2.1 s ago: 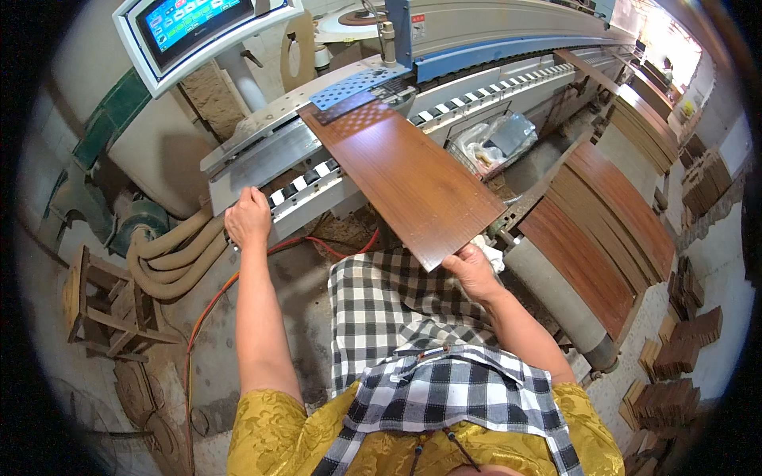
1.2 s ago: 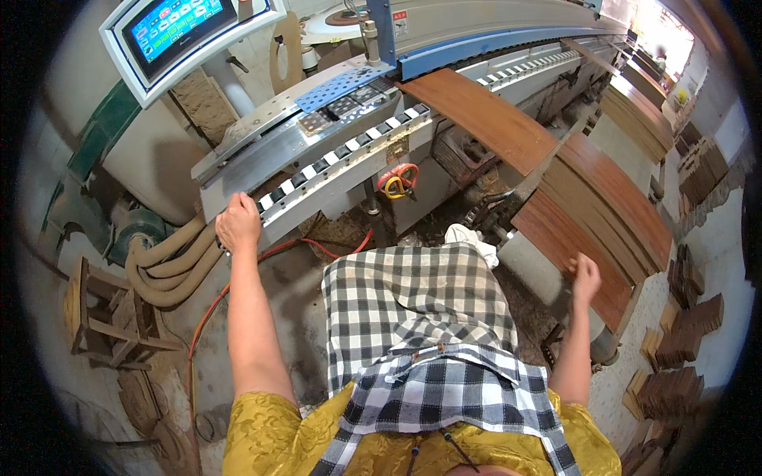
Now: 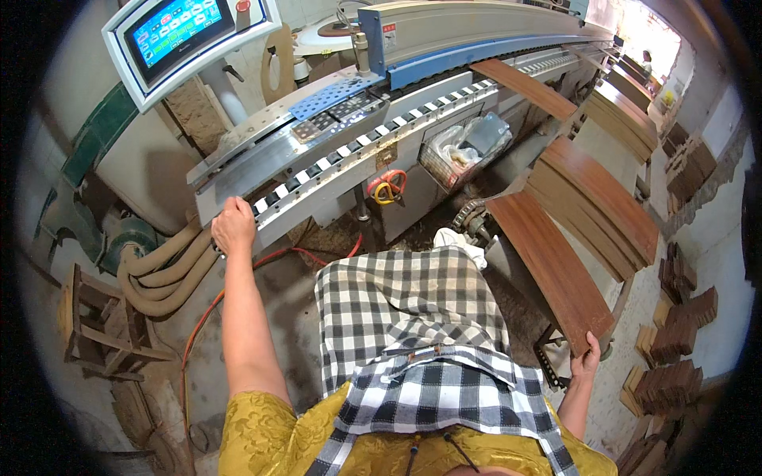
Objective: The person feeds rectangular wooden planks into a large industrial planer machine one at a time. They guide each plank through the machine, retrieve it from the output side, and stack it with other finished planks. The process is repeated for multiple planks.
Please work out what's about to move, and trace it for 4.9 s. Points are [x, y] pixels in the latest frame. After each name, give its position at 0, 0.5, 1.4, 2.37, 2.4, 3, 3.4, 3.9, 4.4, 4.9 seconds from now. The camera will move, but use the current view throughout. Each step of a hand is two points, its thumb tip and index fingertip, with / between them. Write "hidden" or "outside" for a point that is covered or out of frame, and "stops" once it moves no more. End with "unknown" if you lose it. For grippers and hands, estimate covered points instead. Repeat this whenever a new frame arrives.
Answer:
brown wooden plank: [555, 264] [457, 198] [371, 175] [566, 91] stops
brown wooden plank: [606, 190] [606, 190] [606, 190] [606, 190] [606, 190] [606, 197] [604, 203] [601, 207] [498, 167] [387, 164]
left hand: [239, 198]/[237, 207] [239, 198]/[238, 209] [239, 199]/[237, 210] [229, 203]/[226, 211] [228, 203]/[224, 211] [220, 203]/[220, 212] [223, 203]/[222, 214] [228, 205]/[225, 215] [235, 204]/[234, 213] [238, 203]/[236, 213]
right hand: [590, 334]/[588, 321] [537, 266]/[528, 255] [424, 258]/[414, 252] [520, 195]/[512, 200] [532, 198]/[524, 199] [652, 258]/[652, 263] [646, 271]/[646, 272] [609, 284]/[602, 276] [561, 278]/[550, 262] [418, 267]/[395, 263]

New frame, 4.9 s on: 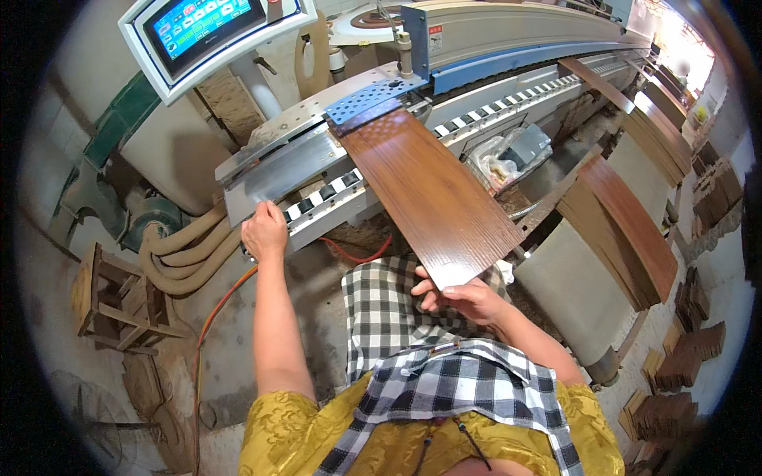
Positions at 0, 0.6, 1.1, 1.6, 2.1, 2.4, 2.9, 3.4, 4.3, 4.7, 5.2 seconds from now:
brown wooden plank: [429, 193] [442, 183] [482, 161] [594, 116] [594, 116] [594, 116] [594, 116] [594, 116] [594, 116] [594, 116] hidden
brown wooden plank: [633, 220] [633, 220] [633, 220] [633, 220] [632, 225] [634, 239] [600, 232] [449, 200] [403, 209] [447, 181] [512, 152]
left hand: [270, 203]/[268, 212] [269, 203]/[267, 212] [267, 203]/[266, 215] [261, 203]/[257, 212] [255, 200]/[254, 208] [258, 202]/[254, 210] [266, 202]/[263, 212] [271, 198]/[270, 209] [274, 197]/[272, 207] [271, 200]/[268, 208] [459, 248]/[458, 246]
right hand: [447, 286]/[425, 278] [459, 270]/[440, 273] [499, 238]/[485, 246] [588, 229]/[580, 222] [663, 296]/[660, 300] [645, 315]/[641, 315] [614, 324]/[608, 320] [498, 274]/[489, 272] [434, 260]/[425, 271] [468, 237]/[460, 250] [525, 194]/[509, 208]

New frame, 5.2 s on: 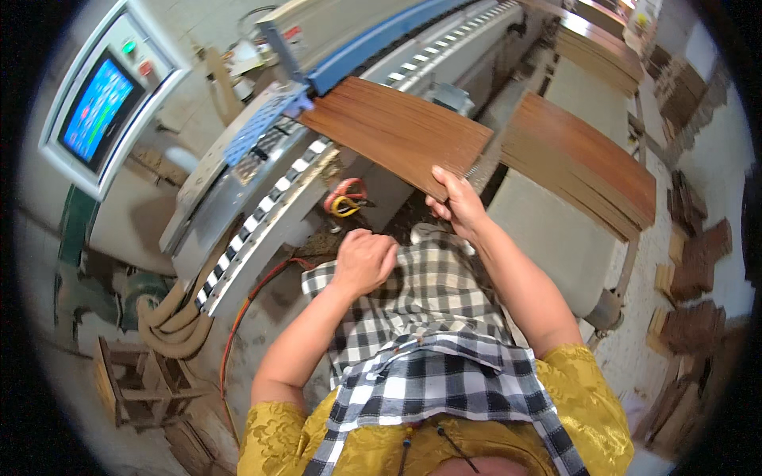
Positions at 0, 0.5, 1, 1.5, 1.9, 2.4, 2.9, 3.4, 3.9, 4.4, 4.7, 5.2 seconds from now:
brown wooden plank: [399, 131] [508, 10] [508, 10] [508, 10] [508, 10] [508, 10] [508, 10] [508, 10] [508, 10] hidden hidden hidden
stack of wooden planks: [579, 165] [579, 165] [576, 166] [570, 180] [559, 212] [557, 218] stops
brown wooden plank: [588, 151] [588, 151] [580, 147] [574, 163] [562, 194] [570, 210] [489, 282] [261, 267] [234, 259] [342, 163] [406, 130] [442, 58]
left hand: [388, 246]/[387, 244] [478, 172]/[471, 171] [500, 133]/[506, 149] [490, 158]/[494, 170] [468, 188]/[473, 196] [483, 177]/[476, 169] [387, 224]/[378, 214] [318, 247]/[320, 240] [301, 242]/[280, 227] [353, 178]/[326, 169] [381, 148]/[358, 142] [487, 189]/[470, 169]
right hand: [440, 166]/[429, 186] [640, 258]/[635, 253] [644, 232]/[634, 230] [638, 257]/[637, 258] [630, 291]/[626, 290] [646, 279]/[639, 274] [605, 305]/[595, 293] [426, 268]/[411, 263] [401, 274]/[389, 282] [541, 248]/[531, 244] [629, 262]/[631, 253] [641, 276]/[642, 274]

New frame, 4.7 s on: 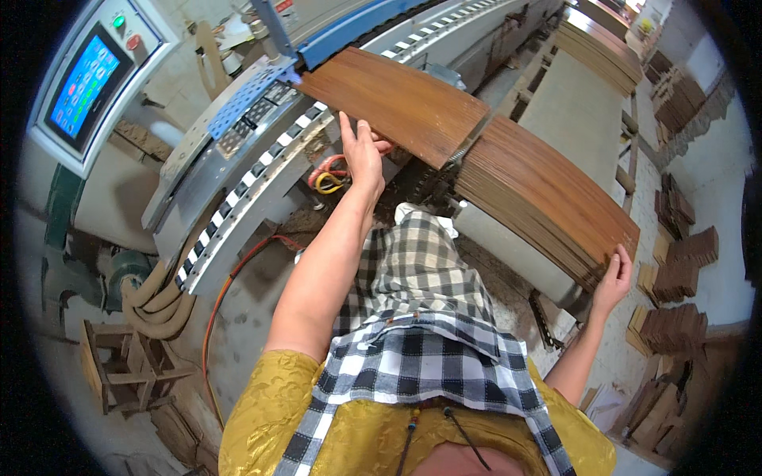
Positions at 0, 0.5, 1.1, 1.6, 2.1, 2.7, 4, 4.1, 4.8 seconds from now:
brown wooden plank: [399, 104] [444, 31] [444, 31] [444, 31] [444, 31] [444, 31] [444, 31] [444, 31] hidden
brown wooden plank: [557, 188] [557, 195] [484, 227] [311, 196] [255, 219] [277, 195] outside stops
left hand: [370, 123]/[347, 117] [477, 172]/[461, 151] [371, 196]/[361, 188] [304, 212]/[303, 207] [270, 242]/[246, 225] [291, 214]/[268, 197] [214, 231]/[203, 240] [216, 235]/[203, 243] [357, 212]/[357, 194]
right hand: [617, 257]/[620, 249] [628, 273]/[629, 271] [592, 280]/[583, 273] [441, 231]/[427, 234] [373, 260]/[362, 272] [430, 254]/[417, 255] [489, 245]/[478, 241] [494, 247]/[483, 244] [624, 272]/[635, 268]

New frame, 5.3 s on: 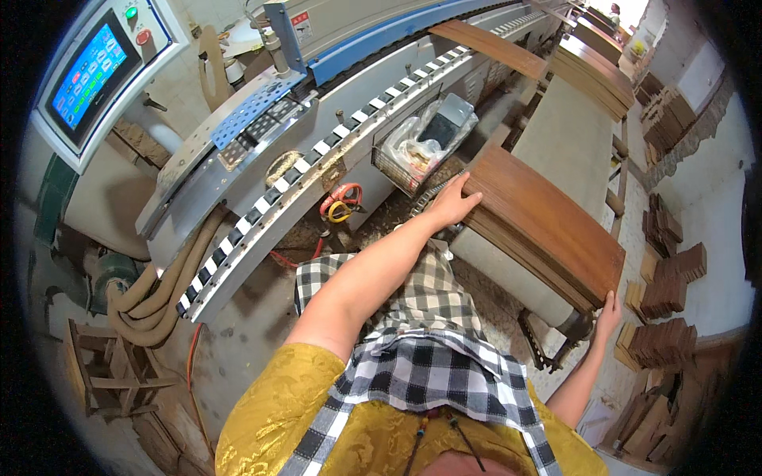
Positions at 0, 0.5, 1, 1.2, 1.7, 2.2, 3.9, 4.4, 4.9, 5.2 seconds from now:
brown wooden plank: [548, 217] [515, 262] [366, 204] [328, 214] [301, 216] [346, 169] outside stops
brown wooden plank: hidden [555, 217] [555, 217] [555, 217] [555, 217] [555, 217] [555, 217] [548, 216] [526, 256] [440, 231]
left hand: [479, 197]/[463, 172] [412, 224]/[402, 215] [325, 223]/[326, 221] [306, 245]/[306, 235] [283, 257]/[259, 238] [329, 204]/[300, 190] [141, 210]/[99, 77] [480, 198]/[459, 175] [442, 219]/[431, 220] [369, 210]/[357, 203]
right hand: [612, 292]/[611, 291] [597, 320]/[589, 313] [480, 269]/[464, 264] [430, 282]/[416, 293] [394, 281]/[380, 290] [474, 277]/[467, 275] [634, 262]/[646, 245] [609, 285]/[616, 281] [603, 317]/[601, 313] [566, 283]/[556, 274]

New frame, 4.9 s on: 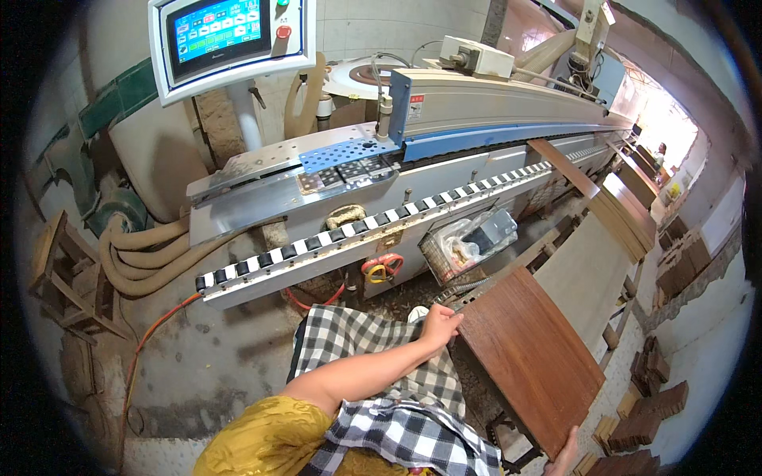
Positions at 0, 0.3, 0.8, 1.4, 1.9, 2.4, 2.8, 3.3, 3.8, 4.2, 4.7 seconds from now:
brown wooden plank: [524, 363] [471, 317] [355, 263] [391, 250] [475, 227] [534, 180] stops
brown wooden plank: hidden [555, 338] [555, 338] [555, 338] [555, 338] [551, 337] [530, 361] [462, 319] [338, 269] [323, 265] [344, 264]
left hand: [462, 313]/[451, 311] [413, 282]/[403, 273] [345, 295]/[327, 272] [367, 278]/[342, 252] [437, 246]/[409, 226] [493, 312]/[483, 288] [473, 321]/[464, 313] [402, 282]/[392, 278] [327, 289]/[321, 281] [299, 293]/[278, 267] [311, 287]/[297, 262]
right hand: [574, 433]/[572, 431] [551, 393]/[544, 385] [420, 344]/[401, 355] [451, 359]/[438, 358] [551, 379]/[545, 374] [584, 406]/[592, 407] [585, 426]/[575, 432] [552, 386]/[544, 380] [421, 347]/[404, 355] [394, 349]/[382, 357] [423, 376]/[418, 375]

